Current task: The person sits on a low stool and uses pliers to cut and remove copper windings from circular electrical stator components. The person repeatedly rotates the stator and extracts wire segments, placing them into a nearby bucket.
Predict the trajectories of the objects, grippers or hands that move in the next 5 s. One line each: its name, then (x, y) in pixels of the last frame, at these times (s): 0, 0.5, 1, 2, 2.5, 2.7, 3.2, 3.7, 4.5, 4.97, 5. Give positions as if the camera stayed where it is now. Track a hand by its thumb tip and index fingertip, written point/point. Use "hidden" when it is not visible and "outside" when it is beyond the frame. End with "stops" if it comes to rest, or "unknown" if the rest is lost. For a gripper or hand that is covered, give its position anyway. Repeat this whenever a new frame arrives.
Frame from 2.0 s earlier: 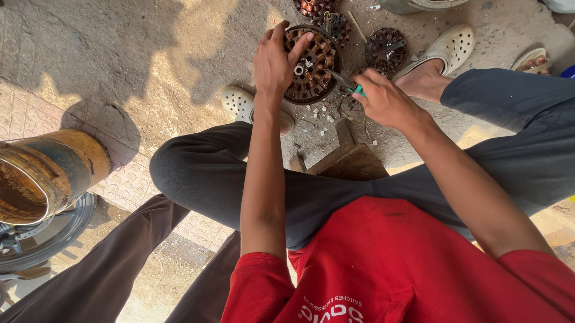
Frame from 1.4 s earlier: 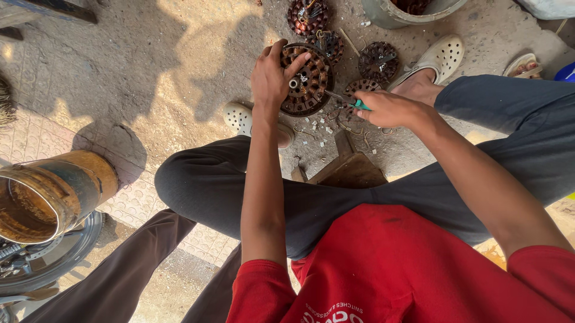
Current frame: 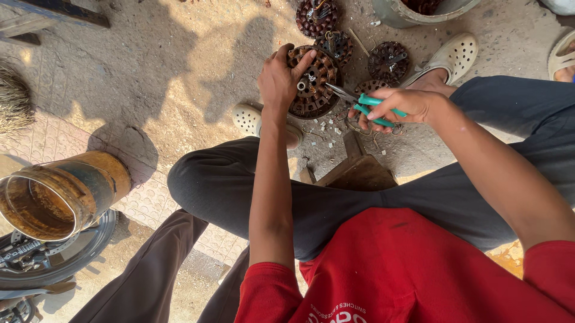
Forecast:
teal-handled pliers: (358, 100) (356, 100) (424, 35) (362, 103) (371, 102) (373, 101) (363, 94) (363, 94) (353, 117) (357, 109) (357, 111)
left hand: (315, 55)/(290, 48) (316, 57)/(290, 51) (315, 54)/(290, 49) (320, 63)/(301, 47) (324, 62)/(302, 43) (325, 63)/(302, 44) (325, 64)/(303, 46) (329, 63)/(303, 45) (330, 68)/(306, 44) stops
right hand: (369, 121)/(355, 114) (374, 115)/(364, 94) (414, 73)/(406, 36) (378, 117)/(372, 98) (378, 113)/(376, 97) (376, 110)/(375, 95) (374, 106)/(371, 91) (367, 107)/(365, 86) (356, 120)/(354, 130) (356, 129)/(349, 122) (359, 128)/(348, 120)

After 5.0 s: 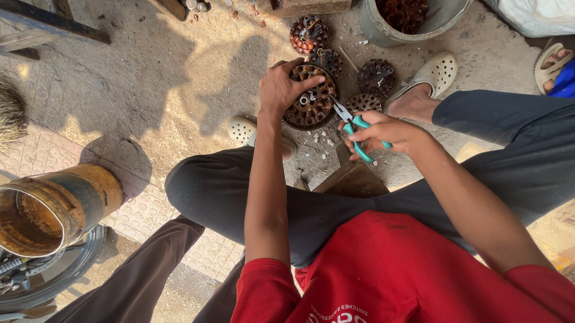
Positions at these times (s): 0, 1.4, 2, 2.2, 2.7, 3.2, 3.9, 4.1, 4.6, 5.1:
round stator with copper windings: (308, 96) (306, 94) (306, 95) (309, 99) (310, 99) (313, 101) (313, 105) stops
teal-handled pliers: (349, 121) (417, 46) (375, 83) (366, 106) (351, 142) (350, 140) (349, 139) (351, 137) (346, 142) (352, 137)
left hand: (325, 83)/(302, 61) (283, 68)/(295, 74) (311, 72)/(299, 99) (322, 80)/(306, 100) (294, 56)/(287, 58) (304, 63)/(288, 65) (315, 70)/(294, 61) (315, 69)/(294, 61) (317, 70)/(295, 60) (325, 73)/(297, 59)
right hand: (352, 137)/(342, 130) (404, 74)/(398, 53) (377, 112)/(363, 90) (374, 134)/(359, 110) (363, 161)/(353, 136) (365, 154)/(363, 137) (346, 143)/(346, 123) (345, 146)/(350, 127) (338, 152)/(342, 159) (364, 150)/(351, 158)

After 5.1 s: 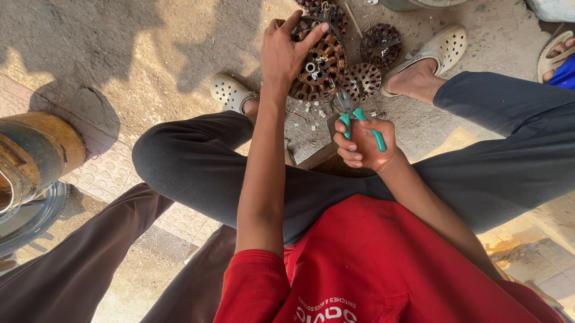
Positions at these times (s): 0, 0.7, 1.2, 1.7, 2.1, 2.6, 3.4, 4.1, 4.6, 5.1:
round stator with copper windings: (314, 68) (315, 67) (314, 65) (312, 64) (309, 65) (308, 65) (309, 62) (305, 57) (307, 58) (309, 62)
teal-handled pliers: (350, 111) (356, 108) (355, 108) (396, 94) (483, 3) (367, 73) (365, 96) (354, 75) (358, 82) (353, 105)
left hand: (328, 32)/(297, 10) (331, 37)/(297, 11) (330, 35)/(296, 8) (326, 31)/(293, 11) (311, 21)/(287, 14) (305, 20)/(287, 13) (305, 21)/(284, 8) (300, 21)/(289, 6) (309, 25)/(295, 2) (322, 33)/(304, 5)
right hand: (361, 126)/(345, 133) (362, 129)/(354, 112) (361, 123)/(362, 114) (384, 121)/(375, 101) (449, 24)/outside (373, 96)/(367, 69) (376, 113)/(366, 88) (382, 91)/(373, 74) (360, 91)/(367, 82) (346, 111)/(352, 122)

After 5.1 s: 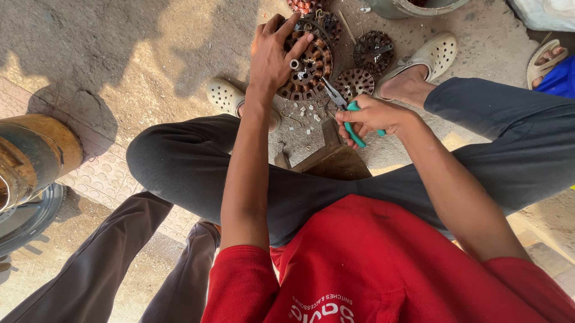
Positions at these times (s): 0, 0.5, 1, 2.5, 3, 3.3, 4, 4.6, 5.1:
round stator with copper windings: (302, 67) (307, 72) (305, 73) (304, 81) (301, 76) (298, 74) (301, 70) stops
teal-handled pliers: (345, 109) (340, 113) (330, 120) (342, 120) (388, 110) (453, 0) (356, 102) (351, 95) (351, 99)
left hand: (314, 40)/(297, 12) (326, 48)/(308, 14) (326, 55)/(295, 7) (314, 45)/(276, 35) (311, 44)/(274, 35) (306, 40)/(272, 31) (301, 30)/(275, 28) (305, 33)/(277, 28) (309, 32)/(283, 23)
right hand: (339, 115)/(345, 127) (334, 123)/(348, 122) (325, 125)/(320, 133) (361, 149)/(335, 135) (379, 138)/(366, 116) (418, 44)/(423, 7) (364, 122)/(354, 93) (364, 109)/(367, 98) (349, 105)/(346, 88)

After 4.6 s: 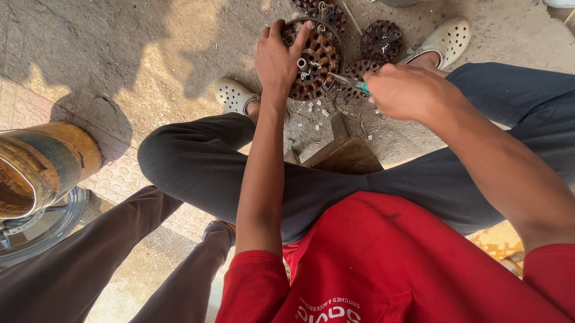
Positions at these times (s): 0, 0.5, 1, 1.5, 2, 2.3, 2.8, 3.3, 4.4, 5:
teal-handled pliers: (358, 85) (359, 89) (354, 88) (350, 96) (359, 92) (360, 83) (363, 82) (364, 75) (360, 80) (364, 85)
left hand: (309, 25)/(281, 23) (312, 24)/(287, 17) (313, 28)/(284, 21) (311, 26)/(281, 21) (320, 34)/(283, 21) (317, 32)/(289, 21) (318, 30)/(286, 20) stops
right hand: (372, 99)/(375, 88) (357, 96)/(353, 79) (355, 98)/(349, 74) (354, 115)/(344, 107) (367, 118)/(362, 96) (378, 92)/(368, 67) (376, 101)/(357, 104) (383, 76)/(376, 56) (378, 94)/(349, 94) (380, 99)/(368, 71)

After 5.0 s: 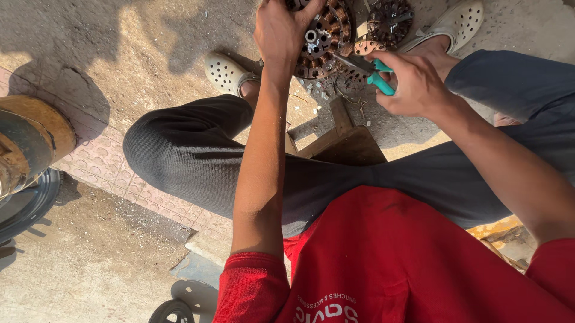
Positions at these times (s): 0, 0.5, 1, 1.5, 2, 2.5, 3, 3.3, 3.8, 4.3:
teal-handled pliers: (373, 71) (440, 50) (464, 14) (369, 69) (380, 47) (379, 35) (376, 46) (370, 56) (371, 55) (380, 57)
left hand: outside (327, 2)/outside outside outside (325, 1)/outside (321, 2)/(295, 5) (328, 9)/(305, 0) (332, 12)/(304, 2) (337, 12)/outside (338, 6)/outside
right hand: (389, 87)/(378, 55) (431, 96)/(410, 73) (452, 19)/outside (379, 93)/(371, 87) (404, 65)/(401, 48) (383, 49)/(384, 33) (378, 57)/(377, 41) (379, 65)/(379, 51) (366, 61)/(370, 46) (370, 77)/(392, 81)

